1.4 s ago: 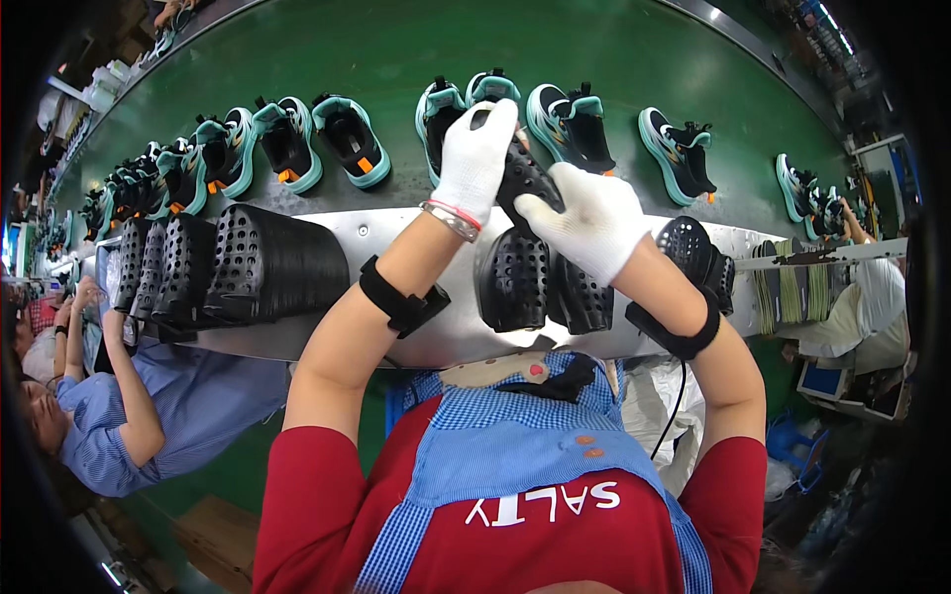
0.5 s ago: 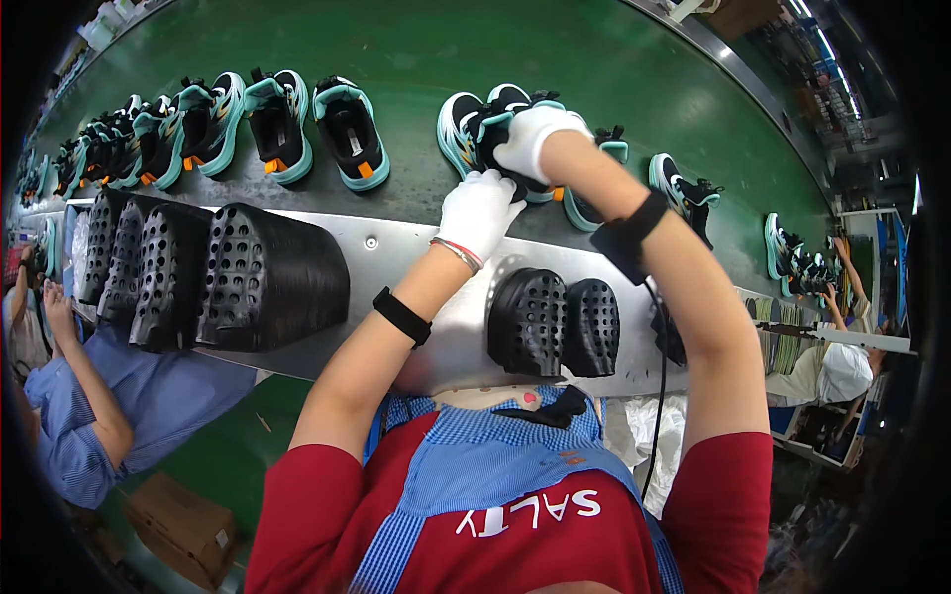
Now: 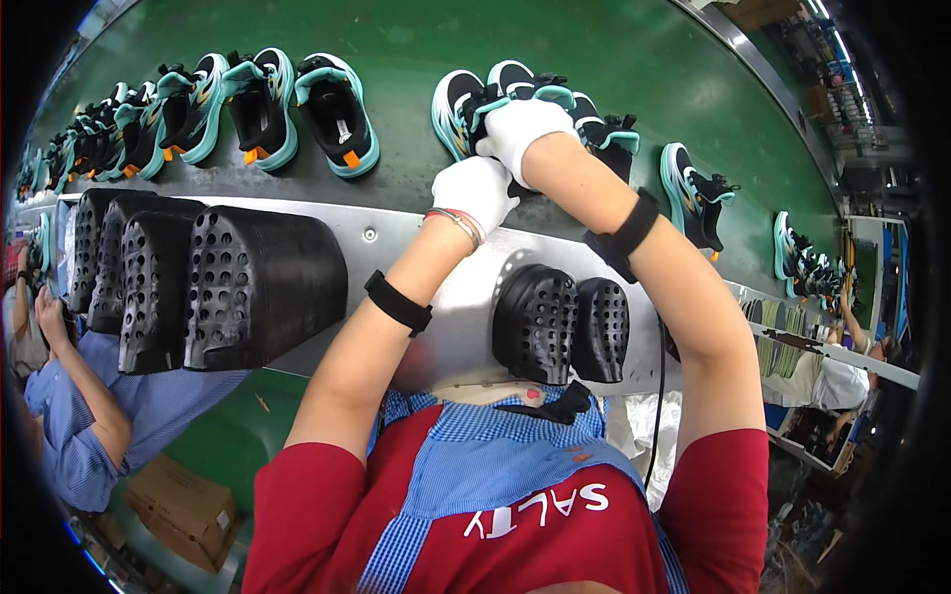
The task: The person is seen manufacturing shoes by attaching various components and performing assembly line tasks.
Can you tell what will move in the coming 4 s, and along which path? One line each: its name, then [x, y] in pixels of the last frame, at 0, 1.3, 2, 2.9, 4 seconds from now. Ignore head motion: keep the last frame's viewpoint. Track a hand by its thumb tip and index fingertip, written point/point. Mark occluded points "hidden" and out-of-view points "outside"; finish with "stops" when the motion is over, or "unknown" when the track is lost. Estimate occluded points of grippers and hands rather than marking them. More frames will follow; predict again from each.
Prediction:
black and teal sneaker: [467, 122] [440, 111] [441, 126] stops
black and teal sneaker: [520, 89] [520, 89] [520, 89] [520, 89] [490, 116]
black perforated shoe insert: hidden [710, 332] [690, 294] [551, 171] [505, 131]
left hand: [518, 197]/[497, 191] [438, 152]/[422, 115] [676, 286]/[675, 237] [573, 158]/[556, 134] [531, 197]/[520, 185]
right hand: [483, 146]/[503, 143] [703, 360]/[713, 348] [701, 350]/[718, 335] [568, 221]/[590, 222] [509, 144]/[528, 146]

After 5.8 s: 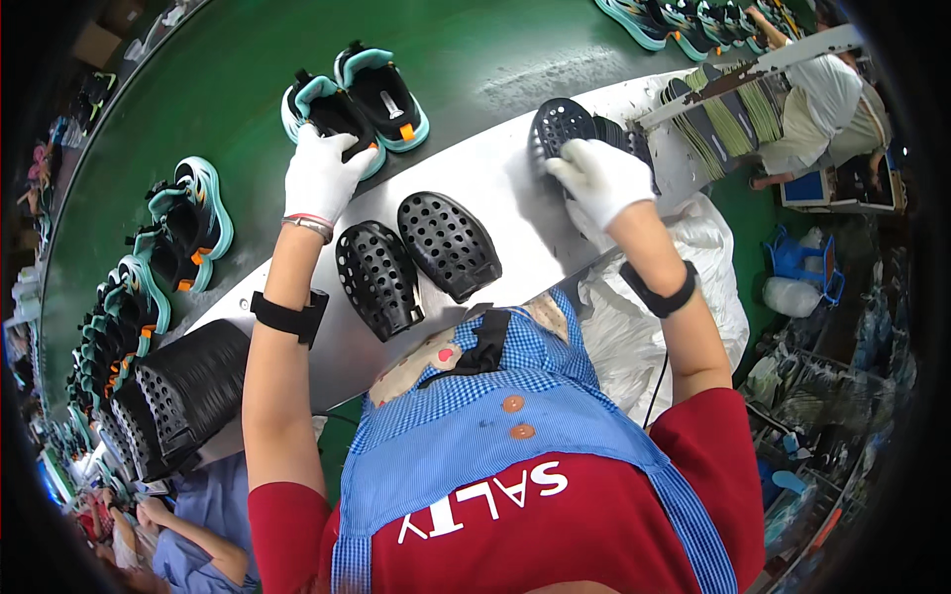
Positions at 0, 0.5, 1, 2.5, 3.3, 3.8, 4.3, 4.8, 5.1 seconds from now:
black and teal sneaker: [333, 122] [323, 136] [296, 152] [267, 150] [270, 151] [270, 164] [255, 156] [230, 177] [230, 177]
black perforated shoe insert: [562, 134] [553, 121] [528, 76] [299, 143] hidden hidden hidden hidden hidden
black perforated shoe insert: hidden hidden hidden hidden hidden hidden [645, 158] [667, 118] [334, 201]
left hand: [372, 153]/[350, 141] [347, 176]/[332, 150] [304, 167]/[295, 139] [336, 187]/[321, 174] [342, 183]/[327, 184] [306, 193]/[291, 198] [280, 189]/[261, 169] [268, 157]/[251, 127] [284, 154]/[352, 135]
right hand: [552, 164]/[571, 165] [547, 159]/[552, 160] [574, 91]/[569, 107] [305, 141]/[323, 128] [303, 151]/[300, 145] [459, 110]/[460, 97] [655, 195]/[657, 176] [680, 166]/[690, 138] [401, 230]/[366, 183]

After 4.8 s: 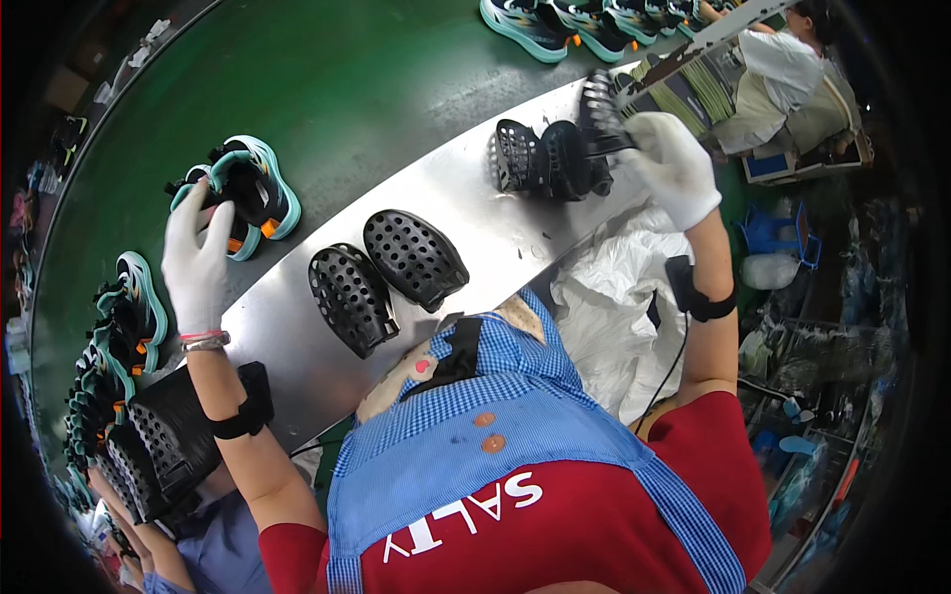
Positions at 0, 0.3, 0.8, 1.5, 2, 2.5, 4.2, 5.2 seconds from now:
black and teal sneaker: [260, 187] [260, 187] [260, 187] [239, 178] [237, 190] [225, 198] [187, 278] [187, 278]
black perforated shoe insert: [602, 113] [290, 242] [240, 240] [243, 198] hidden hidden hidden hidden
stack of black shoe inserts: [544, 159] [544, 159] [544, 159] hidden hidden hidden [568, 155] [547, 135]
left hand: [229, 207]/[210, 179] [241, 204]/[300, 178] [214, 241]/[227, 217] [291, 212]/[277, 213] [286, 215]/[279, 222] [247, 221]/[237, 214] [547, 131]/[545, 136] [572, 144]/[556, 130]
right hand: [621, 156]/[627, 127] [352, 262]/[314, 222] [266, 266]/[297, 237] [242, 197]/[263, 179] [256, 197]/[254, 190] [273, 146]/[297, 130] [624, 181]/[628, 166] [562, 190]/[571, 166]

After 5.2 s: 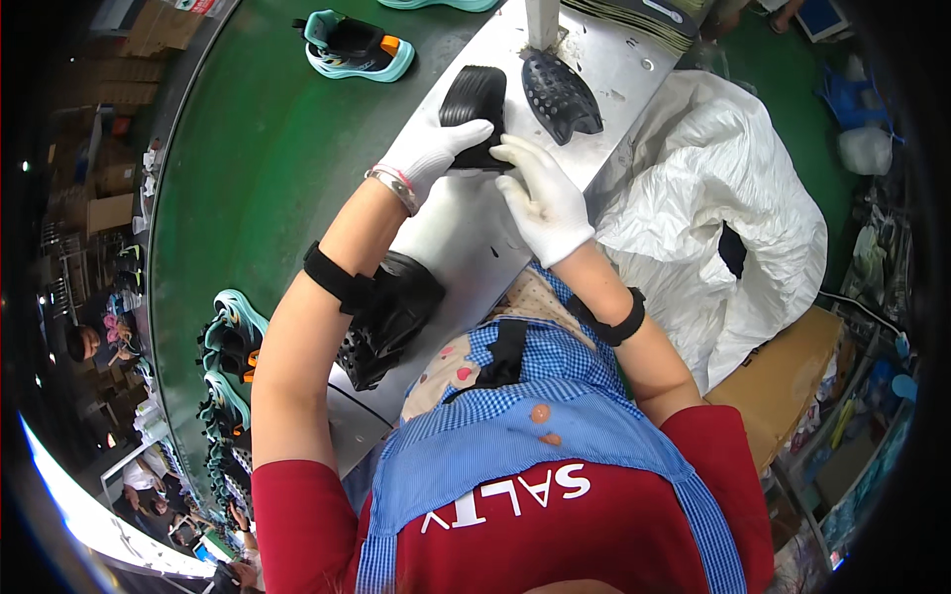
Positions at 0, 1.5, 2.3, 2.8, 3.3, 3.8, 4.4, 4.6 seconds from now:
stack of black shoe inserts: [474, 116] [434, 194] stops
large white woven sack: [716, 223] [716, 223] [709, 248] [702, 246] [704, 257] [702, 248] stops
left hand: [493, 122]/[486, 102] [322, 326]/[316, 303] unknown
right hand: [507, 181]/[507, 147] [512, 164]/[517, 116] [607, 302]/[610, 293] [652, 214]/[663, 213] [671, 279]/[681, 273] [666, 274]/[677, 266] [674, 292]/[677, 280] [665, 291]/[664, 275]

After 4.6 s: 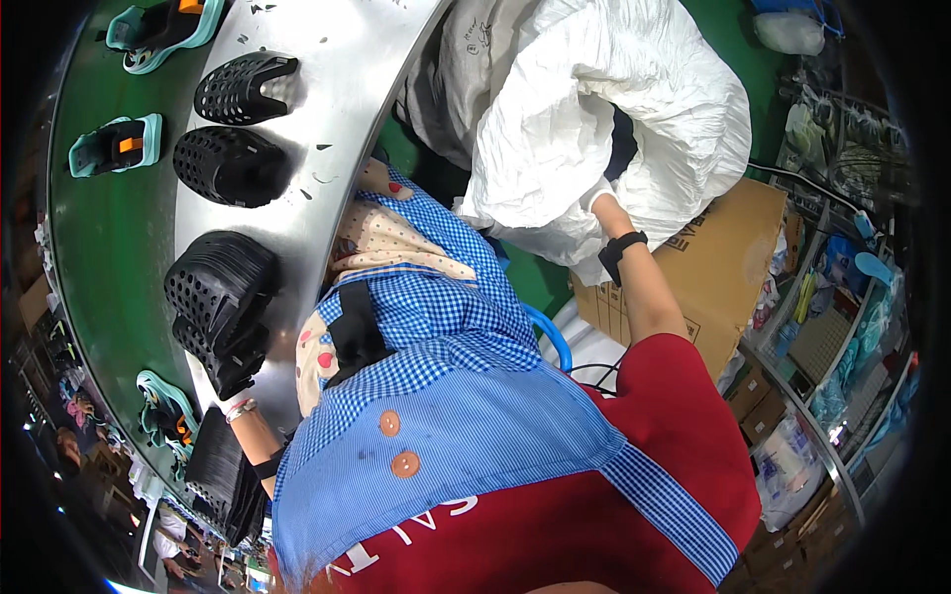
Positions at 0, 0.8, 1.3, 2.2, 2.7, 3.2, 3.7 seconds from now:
bunch of nested black shoe inserts: hidden [574, 142] [142, 329] [149, 317] [118, 315] [98, 302] [102, 293]
black perforated shoe insert: hidden hidden hidden [341, 336] [378, 244] [280, 88] [251, 88]
large white woven sack: [609, 126] [564, 97] stops
right hand: [568, 183]/[563, 166] [667, 145]/[529, 75] [161, 289]/[151, 229] [338, 336]/[331, 315] [419, 255]/[420, 234] [337, 79]/[297, 120] [279, 115]/[270, 132]

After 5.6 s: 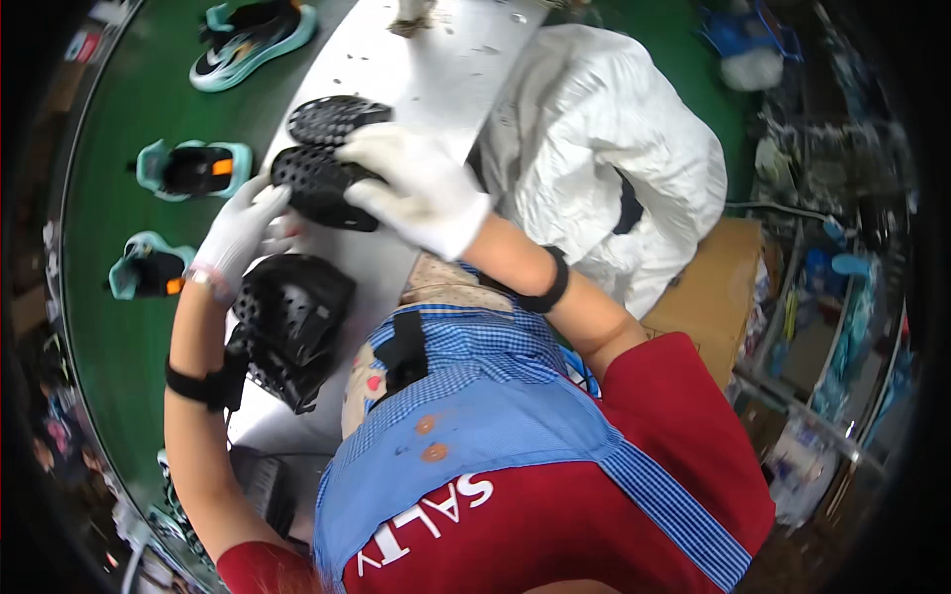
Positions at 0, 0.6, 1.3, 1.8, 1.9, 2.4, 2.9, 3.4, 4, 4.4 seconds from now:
bunch of nested black shoe inserts: [321, 183] [351, 170] [351, 170] [351, 170] [351, 170] [351, 170] [351, 170] [351, 170] hidden hidden
large white woven sack: [612, 171] [612, 171] [627, 146] [623, 127] [628, 132] [586, 120] [570, 122] [561, 81] [533, 46] [531, 43]
left hand: [289, 184]/[279, 177] [150, 327]/[161, 299] [142, 366]/[150, 350] [146, 162]/[154, 150] [371, 98]/[345, 54] outside outside outside outside outside
right hand: [376, 179]/[376, 151] [602, 179]/[602, 175] [597, 167]/[604, 163] [563, 160]/[571, 155] [559, 162]/[566, 157] [563, 122]/[568, 121] [606, 105]/[599, 104] [689, 88]/[701, 74] [649, 71]/[660, 60] [636, 88]/[646, 76]

